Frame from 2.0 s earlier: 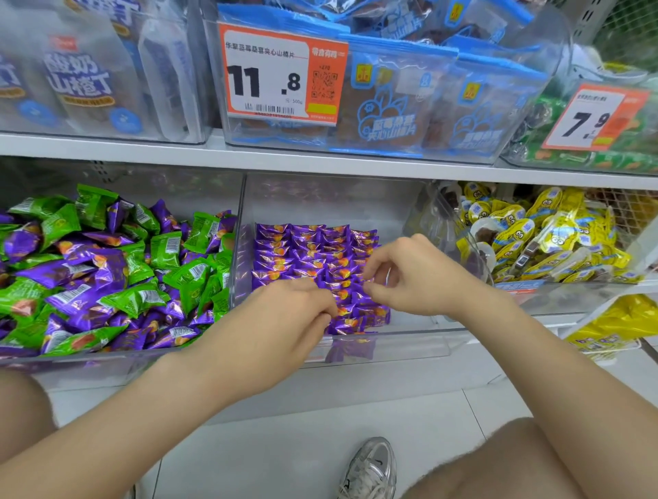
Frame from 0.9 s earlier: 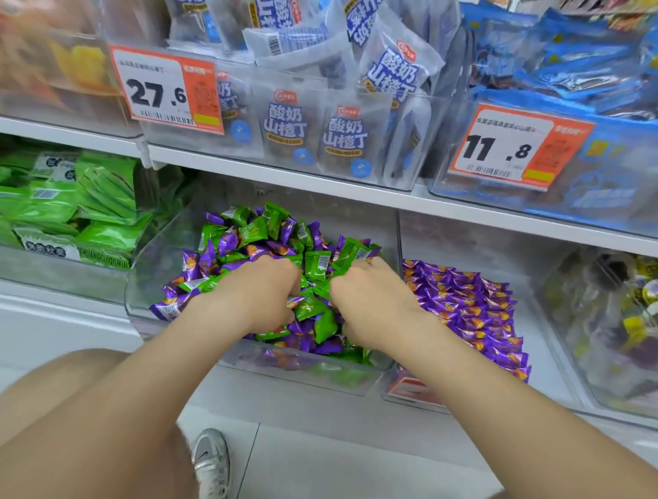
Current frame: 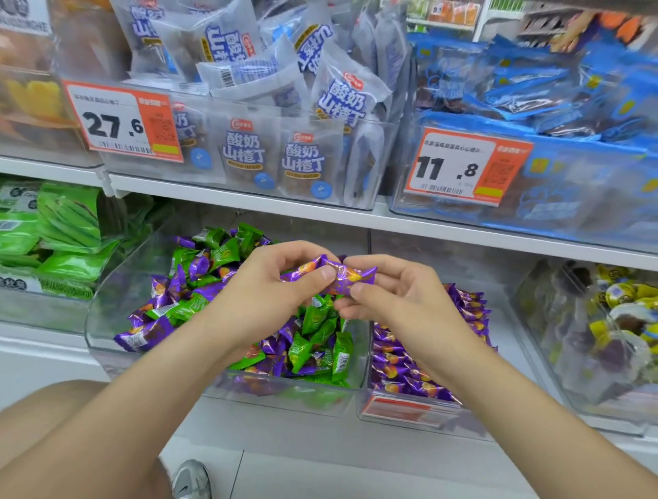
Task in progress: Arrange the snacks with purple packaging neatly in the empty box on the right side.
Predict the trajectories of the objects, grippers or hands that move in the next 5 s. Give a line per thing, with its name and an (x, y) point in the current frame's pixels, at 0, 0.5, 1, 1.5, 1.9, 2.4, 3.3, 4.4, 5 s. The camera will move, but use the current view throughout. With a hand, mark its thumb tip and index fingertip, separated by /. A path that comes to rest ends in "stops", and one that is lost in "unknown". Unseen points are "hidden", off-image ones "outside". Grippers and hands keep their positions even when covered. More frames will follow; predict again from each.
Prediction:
purple snack packet: (354, 278) (418, 314) (509, 393) (491, 398) (532, 409) hidden hidden hidden hidden
purple snack packet: (306, 271) (373, 291) (452, 369) (458, 371) (476, 370) (521, 398) (498, 400) hidden hidden
left hand: (330, 269)/(339, 267) (393, 293)/(409, 283) (459, 382)/(472, 369) (460, 377)/(475, 362) (476, 376)/(479, 352) (464, 379)/(476, 391) (490, 432)/(463, 419) (266, 323)/(277, 310) (267, 319)/(269, 303)
right hand: (352, 287)/(349, 267) (429, 314)/(424, 306) (522, 398)/(515, 384) (519, 409)/(509, 395) (487, 353)/(480, 354) (535, 405)/(522, 391) (520, 411)/(514, 402) (350, 330)/(325, 328) (329, 299)/(313, 284)

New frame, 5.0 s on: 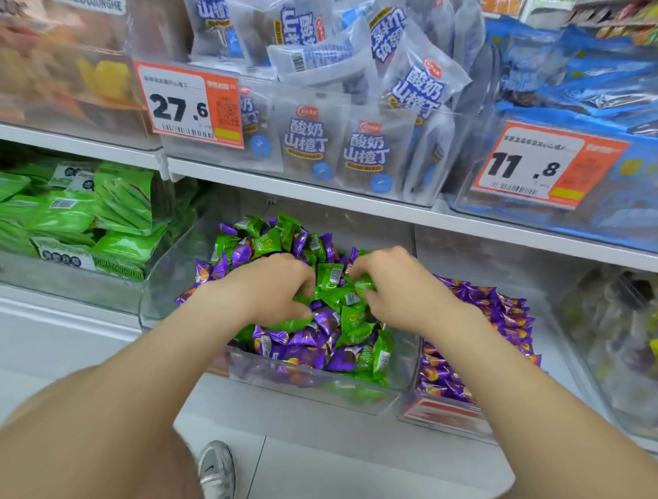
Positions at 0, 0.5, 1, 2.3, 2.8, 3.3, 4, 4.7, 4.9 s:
purple snack packet: hidden hidden (358, 279) (549, 301) (531, 309) (530, 307) hidden hidden hidden
purple snack packet: hidden hidden (308, 271) (513, 329) (510, 339) (510, 331) (550, 343) (533, 318) (532, 312)
left hand: (308, 312)/(310, 296) (281, 275)/(292, 267) (301, 263)/(317, 264) (513, 333)/(517, 326) (511, 338)/(514, 327) (515, 330)/(516, 321) (527, 326)/(530, 327) (526, 371)/(531, 376) (524, 369)/(525, 375)
right hand: (370, 295)/(353, 279) (329, 339)/(321, 310) (358, 270)/(345, 254) (571, 318)/(566, 301) (553, 317)/(540, 307) (556, 315)/(546, 297) (551, 338)/(555, 341) (550, 331)/(547, 323) (555, 324)/(552, 313)

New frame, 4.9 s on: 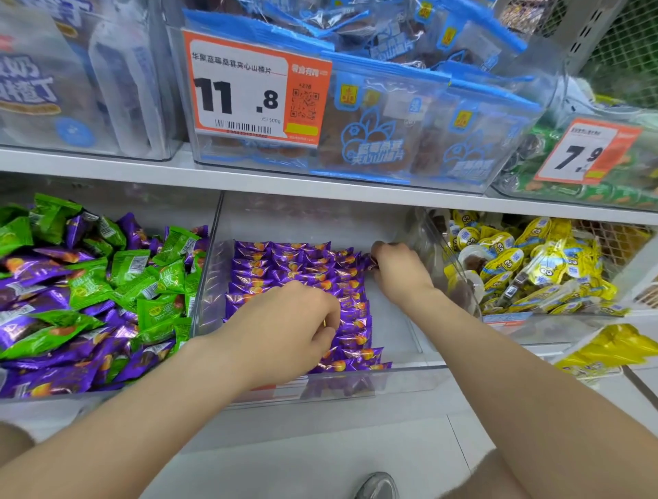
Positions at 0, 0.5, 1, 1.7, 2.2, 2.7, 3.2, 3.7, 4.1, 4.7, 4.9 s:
purple snack packet: hidden hidden hidden hidden hidden (199, 250) (149, 252) (263, 248) (391, 247) (369, 263) (369, 263)
purple snack packet: hidden hidden hidden hidden hidden hidden hidden (179, 240) (310, 266) (331, 288) (332, 289)
left hand: (327, 323)/(332, 328) (326, 320)/(331, 327) (326, 322)/(330, 330) (148, 290)/(144, 271) (213, 252)/(193, 221) (199, 252)/(183, 254) (140, 249)/(153, 254) (207, 239)/(219, 233) (312, 259)/(321, 255) (328, 282)/(334, 276) (327, 286)/(332, 279)
right hand: (385, 269)/(382, 259) (376, 263)/(366, 253) (379, 269)/(366, 256) (183, 306)/(169, 310) (221, 238)/(228, 242) (217, 229)/(214, 232) (133, 267)/(154, 227) (258, 239)/(267, 224) (388, 254)/(386, 236) (393, 275)/(386, 263) (389, 275)/(380, 264)

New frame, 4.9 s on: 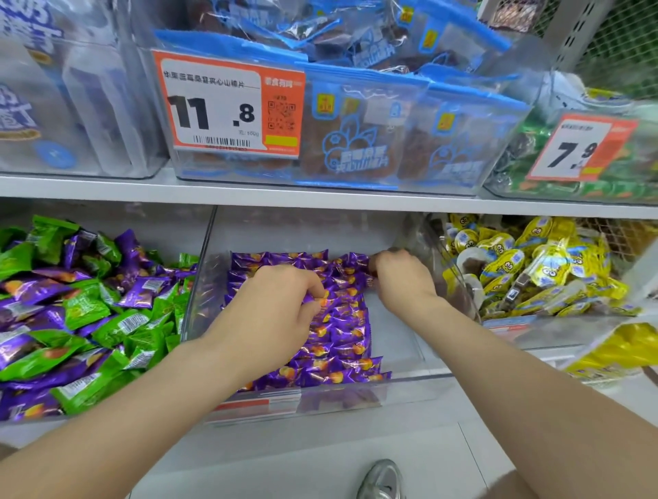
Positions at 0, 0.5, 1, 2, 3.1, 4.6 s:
purple snack packet: (321, 299) (316, 301) (374, 280) (371, 288) (332, 298) hidden
left hand: (320, 295)/(326, 288) (307, 288)/(319, 280) (335, 295)/(330, 279) (324, 337)/(329, 330) (61, 296)/(46, 266) (42, 280)/(35, 279)
right hand: (388, 281)/(379, 270) (379, 260)/(376, 261) (366, 288)/(372, 280) (375, 294)/(379, 288) (126, 310)/(114, 304) (115, 295)/(117, 280)

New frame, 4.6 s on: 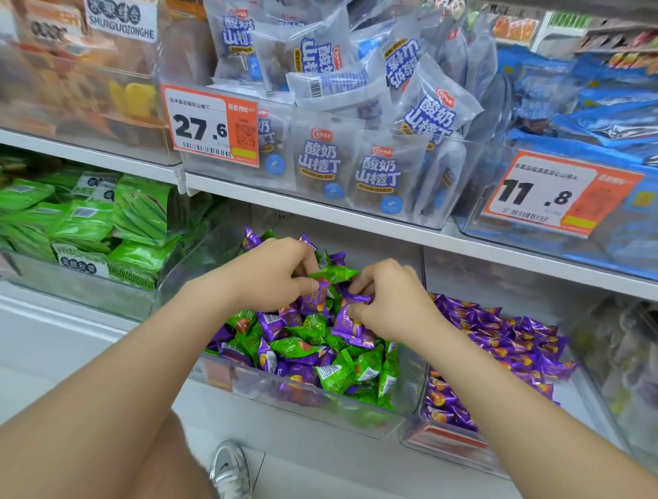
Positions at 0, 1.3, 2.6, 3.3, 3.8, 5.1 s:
purple snack packet: (354, 321) (572, 359) hidden hidden hidden hidden
purple snack packet: (314, 297) (521, 356) (561, 380) (567, 380) (579, 400) (579, 400)
left hand: (316, 282)/(311, 280) (518, 357)/(540, 349) (570, 408)/(564, 361) (539, 424)/(528, 420) (535, 392)/(540, 394) (321, 282)/(319, 282)
right hand: (354, 306)/(353, 294) (586, 362)/(579, 347) (574, 401)/(558, 376) (591, 391)/(575, 381) (584, 367)/(579, 373) (365, 334)/(349, 320)

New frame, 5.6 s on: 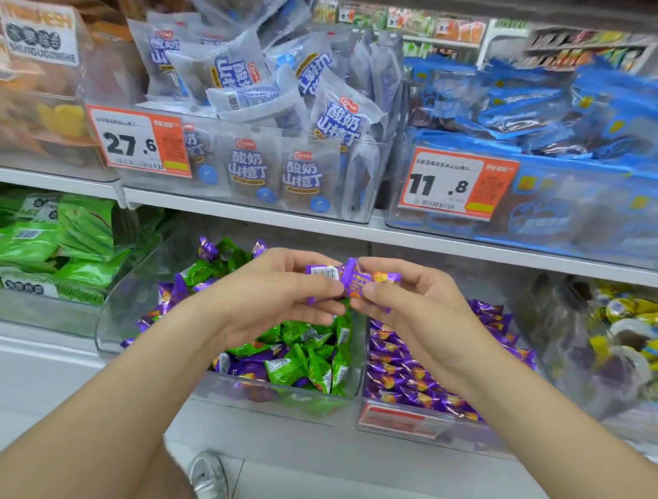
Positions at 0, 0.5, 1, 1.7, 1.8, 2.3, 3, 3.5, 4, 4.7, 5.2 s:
purple snack packet: (368, 280) (488, 300) (519, 372) (511, 367) (509, 366) (507, 368) hidden hidden hidden hidden hidden
purple snack packet: (325, 276) (424, 307) (485, 352) (478, 356) (477, 356) (477, 360) (523, 367) (523, 383) (527, 398) (527, 398) hidden
left hand: (340, 286)/(350, 279) (444, 313)/(449, 303) (491, 368)/(502, 344) (483, 372)/(493, 345) (480, 372)/(492, 346) (484, 376)/(495, 353) (516, 379)/(511, 334) (465, 385)/(477, 392) (470, 382)/(474, 387) (255, 301)/(271, 287) (237, 306)/(264, 263)
right hand: (365, 292)/(359, 270) (492, 313)/(476, 303) (541, 386)/(546, 378) (527, 374)/(504, 353) (526, 376)/(504, 354) (526, 372)/(503, 360) (522, 374)/(509, 355) (535, 393)/(526, 378) (521, 381)/(525, 375) (331, 332)/(315, 327) (300, 289)/(290, 267)

